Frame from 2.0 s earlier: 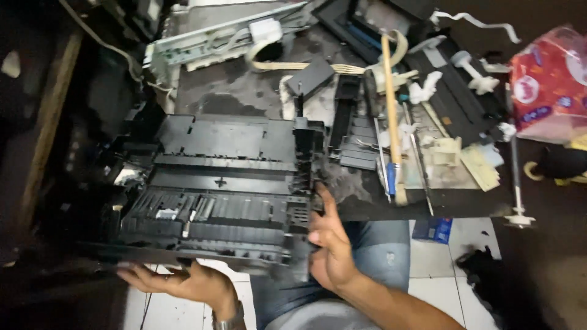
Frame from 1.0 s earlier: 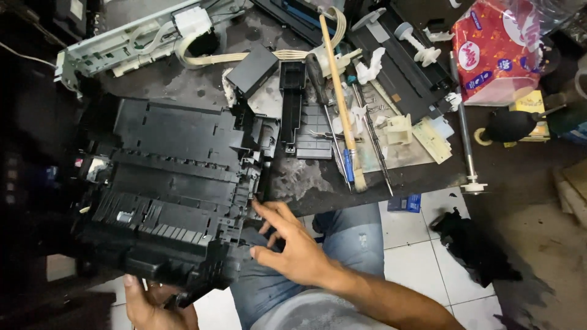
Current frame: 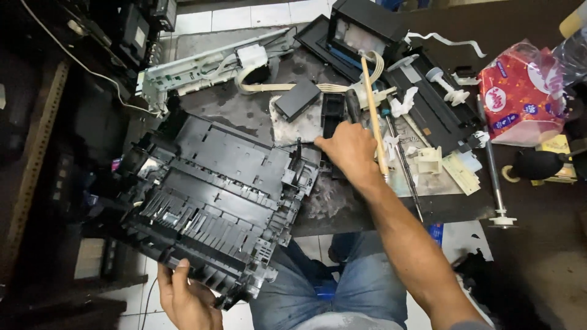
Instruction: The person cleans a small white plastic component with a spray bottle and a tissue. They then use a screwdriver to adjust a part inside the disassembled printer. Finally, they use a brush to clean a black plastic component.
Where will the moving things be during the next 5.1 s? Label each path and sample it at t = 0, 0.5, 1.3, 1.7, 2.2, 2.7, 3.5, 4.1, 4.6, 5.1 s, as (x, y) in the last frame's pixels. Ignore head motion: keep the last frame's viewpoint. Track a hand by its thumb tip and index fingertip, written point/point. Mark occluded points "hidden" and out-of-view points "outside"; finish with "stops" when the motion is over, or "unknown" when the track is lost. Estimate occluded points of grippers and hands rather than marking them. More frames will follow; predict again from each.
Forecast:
black plastic cover with ribbed flap: (333, 128) (317, 121) (268, 109) (202, 116) (10, 291) outside outside outside (88, 315) (84, 325)
long wooden-handled brush: (375, 124) (375, 124) (375, 124) (375, 124) (308, 217) outside outside outside outside outside
left hand: (182, 263)/(169, 249) (150, 285)/(108, 272) (264, 112)/(263, 92) (173, 119)/(191, 103) outside outside outside/(39, 328) (61, 329)/(61, 328) (79, 317)/(81, 323) (67, 323)/(66, 329)
right hand: (316, 140)/(340, 149) (318, 125)/(339, 137) (283, 128)/(295, 121) (370, 147)/(397, 145) (384, 132)/(390, 138) (196, 322)/(185, 309) outside outside unknown

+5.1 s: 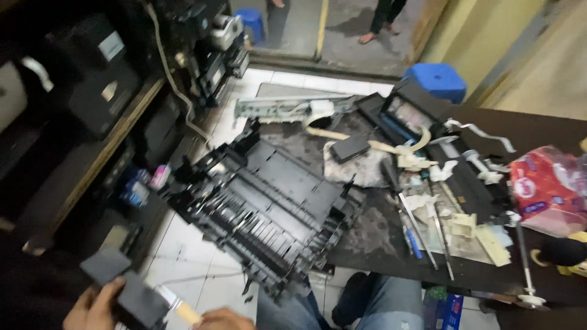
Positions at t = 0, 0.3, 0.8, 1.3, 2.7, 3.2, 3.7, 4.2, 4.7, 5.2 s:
black plastic cover with ribbed flap: (127, 289) (126, 300) (113, 296) (111, 282) (146, 263) (130, 276) (153, 265) (126, 274) (142, 254) (131, 242)
long wooden-handled brush: (191, 315) outside outside outside outside outside outside outside outside outside
left hand: (118, 279)/(109, 289) (88, 300)/(87, 295) (80, 293)/(115, 254) (73, 282)/(115, 237) (119, 255)/(118, 257) (100, 263)/(142, 232) (126, 255)/(128, 254) (94, 262)/(133, 226) (118, 249)/(118, 247) (105, 244)/(104, 240)
right hand: outside/(194, 329) outside/(226, 316) (213, 315)/(210, 295) (195, 323)/(189, 304) (187, 306)/(177, 302) (184, 297)/(177, 292) (187, 286)/(181, 283) (198, 306)/(198, 318) (191, 321)/(189, 322) outside/(172, 324)

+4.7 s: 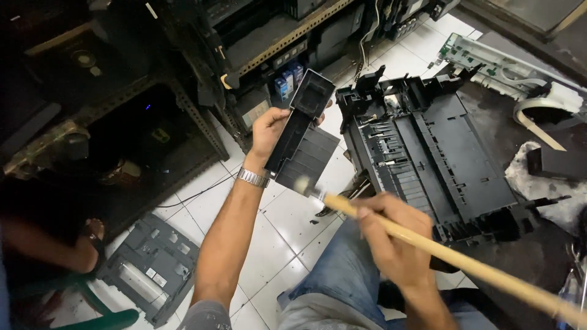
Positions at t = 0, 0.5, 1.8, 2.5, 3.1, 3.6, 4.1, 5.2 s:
black plastic cover with ribbed flap: (300, 132) (302, 117) (274, 133) (254, 137) (245, 136) (248, 141) (249, 141) (256, 133)
long wooden-handled brush: (440, 252) (411, 253) (364, 269) (357, 259) (368, 234) (364, 231) (354, 247) (342, 246)
left hand: (287, 117)/(289, 115) (286, 106)/(287, 103) (250, 129)/(253, 120) (238, 144)/(225, 129) (226, 142)/(218, 127) (235, 145)/(223, 130) (241, 148)/(229, 134) (221, 148)/(236, 150)
right hand: (364, 210)/(354, 209) (353, 210)/(344, 200) (334, 236)/(331, 226) (330, 234)/(324, 228) (345, 211)/(341, 200) (349, 207)/(344, 198) (333, 217)/(330, 207) (310, 213)/(307, 199)

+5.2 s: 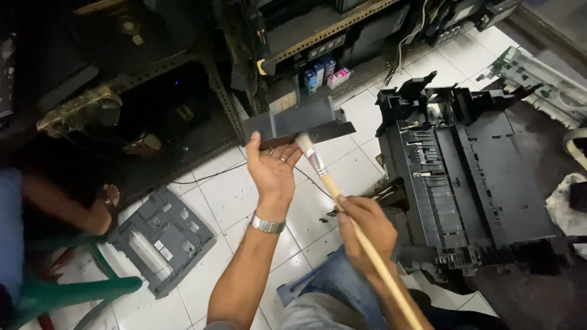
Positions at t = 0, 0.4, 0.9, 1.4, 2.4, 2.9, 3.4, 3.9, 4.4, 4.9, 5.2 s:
black plastic cover with ribbed flap: (295, 124) (273, 127) (263, 129) (264, 149) (292, 168) (290, 166) (288, 164) (288, 163) (290, 160) (290, 165) (293, 169)
long wooden-handled brush: (371, 252) (377, 241) (363, 243) (383, 254) (420, 256) (426, 266) (420, 261) (436, 265) (396, 282) (395, 268) (405, 258)
left hand: (259, 133)/(272, 138) (236, 136)/(265, 136) (229, 138)/(246, 142) (222, 129)/(252, 132) (267, 125)/(303, 126) (266, 123)/(302, 129) (263, 122)/(299, 127) (264, 121)/(298, 122) (264, 118)/(301, 121) (265, 122)/(303, 125) (273, 126)/(308, 133)
right hand: (342, 214)/(340, 198) (360, 214)/(359, 199) (349, 211)/(342, 200) (355, 228)/(354, 221) (376, 206)/(367, 197) (367, 225)/(354, 224) (379, 220)/(371, 217) (369, 230)/(358, 231) (339, 246)/(336, 245) (356, 230)/(351, 226) (379, 221)/(372, 218)

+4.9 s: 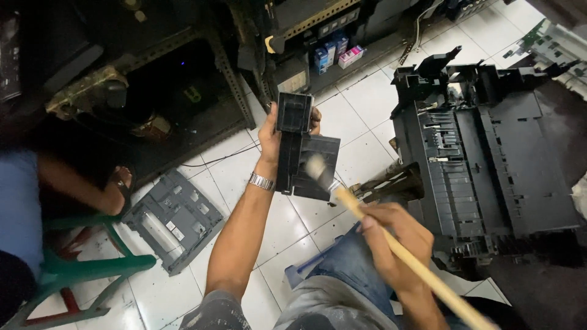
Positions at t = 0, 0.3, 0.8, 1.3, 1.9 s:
black plastic cover with ribbed flap: (299, 148) (303, 154) (304, 158) (302, 143) (292, 115)
long wooden-handled brush: (408, 258) (419, 248) (404, 252) (434, 230) (332, 181)
left hand: (273, 104)/(313, 106) (282, 108)/(319, 115) (284, 112)/(326, 121) (280, 99)/(324, 102) (270, 79)/(286, 71)
right hand: (368, 218)/(363, 214) (393, 209)/(385, 206) (366, 205)/(367, 197) (361, 226)/(372, 215) (327, 211)/(334, 206)

